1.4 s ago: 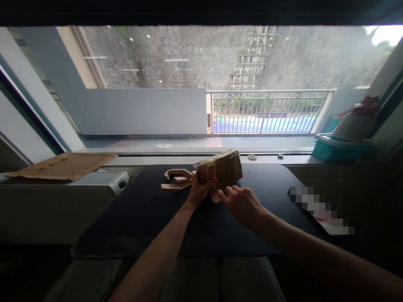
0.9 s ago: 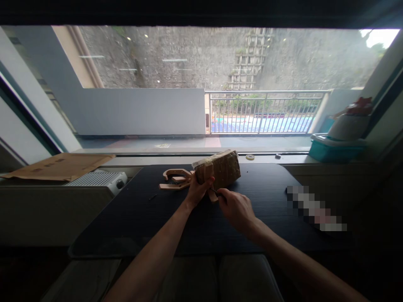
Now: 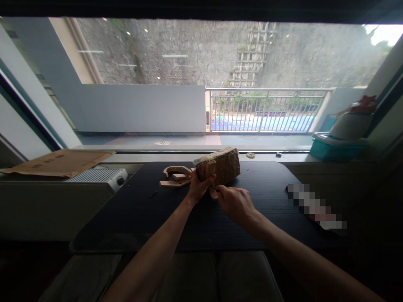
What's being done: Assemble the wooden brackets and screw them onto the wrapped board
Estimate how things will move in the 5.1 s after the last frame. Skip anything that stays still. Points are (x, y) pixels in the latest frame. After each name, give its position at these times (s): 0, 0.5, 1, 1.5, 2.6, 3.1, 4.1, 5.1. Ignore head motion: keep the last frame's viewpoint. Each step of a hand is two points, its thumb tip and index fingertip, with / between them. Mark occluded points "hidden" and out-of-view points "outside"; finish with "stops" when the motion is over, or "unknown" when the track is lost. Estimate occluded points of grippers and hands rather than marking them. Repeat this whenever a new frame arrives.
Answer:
right hand: (221, 192)/(219, 194) (228, 194)/(223, 194) (224, 190)/(222, 189) (227, 194)/(220, 194) (223, 191)/(221, 189) (229, 194)/(219, 192) (224, 194)/(216, 193) (223, 193)/(215, 190)

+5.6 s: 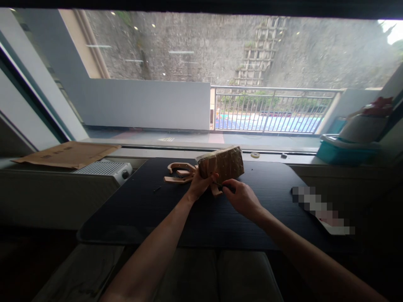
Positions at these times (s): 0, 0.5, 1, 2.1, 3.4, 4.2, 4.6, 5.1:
black-handled screwdriver: (227, 187) (222, 184) (228, 186) (227, 184) (223, 184) (222, 183) (227, 186) (233, 194)
right hand: (225, 188)/(223, 185) (227, 190)/(220, 190) (225, 187)/(224, 183) (227, 187)/(225, 182) (227, 190)/(222, 190) (233, 187)/(228, 190) (226, 188)/(226, 189) (232, 198)/(230, 190)

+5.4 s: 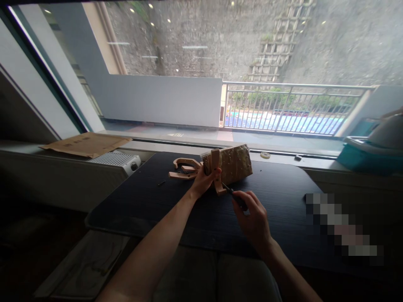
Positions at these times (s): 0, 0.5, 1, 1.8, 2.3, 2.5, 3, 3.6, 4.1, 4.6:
plastic-wrapped board: (230, 164) (230, 165) (230, 165) (229, 164) (229, 166) (229, 165) (230, 164) (230, 165) (234, 182) (234, 187)
wooden hook bracket: (217, 173) (217, 173) (217, 173) (218, 174) (219, 176) (219, 175) (219, 175) (218, 175) (219, 180) (219, 184)
black-handled screwdriver: (237, 199) (233, 200) (231, 200) (223, 191) (228, 194) (224, 190) (229, 191) (232, 190) (253, 177) (252, 173)
left hand: (221, 170)/(216, 166) (221, 170)/(216, 167) (221, 170)/(216, 168) (222, 172)/(216, 166) (222, 173)/(216, 166) (222, 172)/(217, 166) (223, 173)/(216, 165) (222, 171)/(215, 166) (217, 179)/(213, 182) (217, 184)/(215, 172)
right hand: (235, 202)/(233, 194) (231, 205)/(229, 195) (231, 206)/(227, 195) (228, 199)/(222, 191) (231, 198)/(224, 188) (229, 196)/(223, 189) (232, 193)/(226, 187) (231, 190)/(227, 186) (245, 175)/(247, 181) (245, 175)/(244, 178)

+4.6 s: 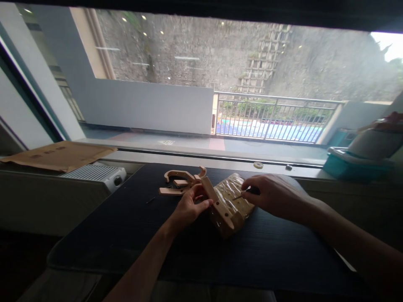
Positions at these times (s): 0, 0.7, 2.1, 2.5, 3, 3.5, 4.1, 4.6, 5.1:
plastic-wrapped board: (232, 204) (220, 198) (235, 219) stops
wooden hook bracket: (216, 202) (253, 197) (250, 245) (250, 246) (253, 248) stops
black-handled screwdriver: (251, 190) (274, 188) (275, 241) (271, 244) (261, 241) (266, 237) (265, 237) (267, 237) (266, 241)
left hand: (214, 202)/(212, 188) (263, 216)/(250, 194) (245, 252)/(241, 259) (249, 253)/(238, 262) (247, 252)/(238, 261) (244, 252)/(236, 261) stops
right hand: (245, 192)/(244, 196) (271, 191)/(266, 190) (285, 245)/(281, 259) (283, 248)/(288, 266) (271, 242)/(275, 253) (277, 239)/(275, 241) (275, 239)/(274, 238) (280, 237)/(286, 245) (281, 242)/(287, 250)

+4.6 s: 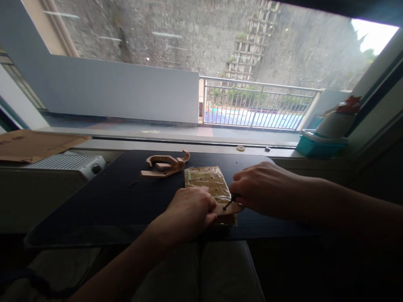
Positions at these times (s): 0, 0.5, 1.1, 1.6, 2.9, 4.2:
right hand: (242, 197)/(246, 203) (241, 200)/(246, 206) (240, 203)/(246, 213) (236, 198)/(239, 204) (235, 192)/(241, 199) (241, 196)/(243, 197)

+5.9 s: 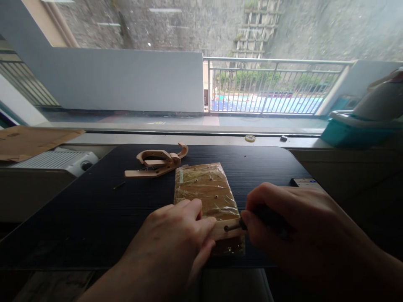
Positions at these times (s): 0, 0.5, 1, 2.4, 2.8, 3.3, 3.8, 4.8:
black-handled screwdriver: (259, 217) (253, 217) (241, 226) (235, 236) (241, 230) (240, 226) (242, 227) (235, 229)
left hand: (214, 237)/(208, 245) (214, 236)/(211, 244) (217, 238)/(212, 243) (223, 241)/(205, 247) (221, 245)/(205, 247) (216, 242)/(205, 247) (218, 244)/(206, 246) (215, 239)/(204, 245)
right hand: (249, 216)/(251, 221) (246, 214)/(247, 219) (256, 228)/(255, 245) (250, 238)/(248, 245) (247, 226)/(256, 223) (256, 232)/(255, 235) (263, 238)/(251, 229) (241, 223)/(249, 229)

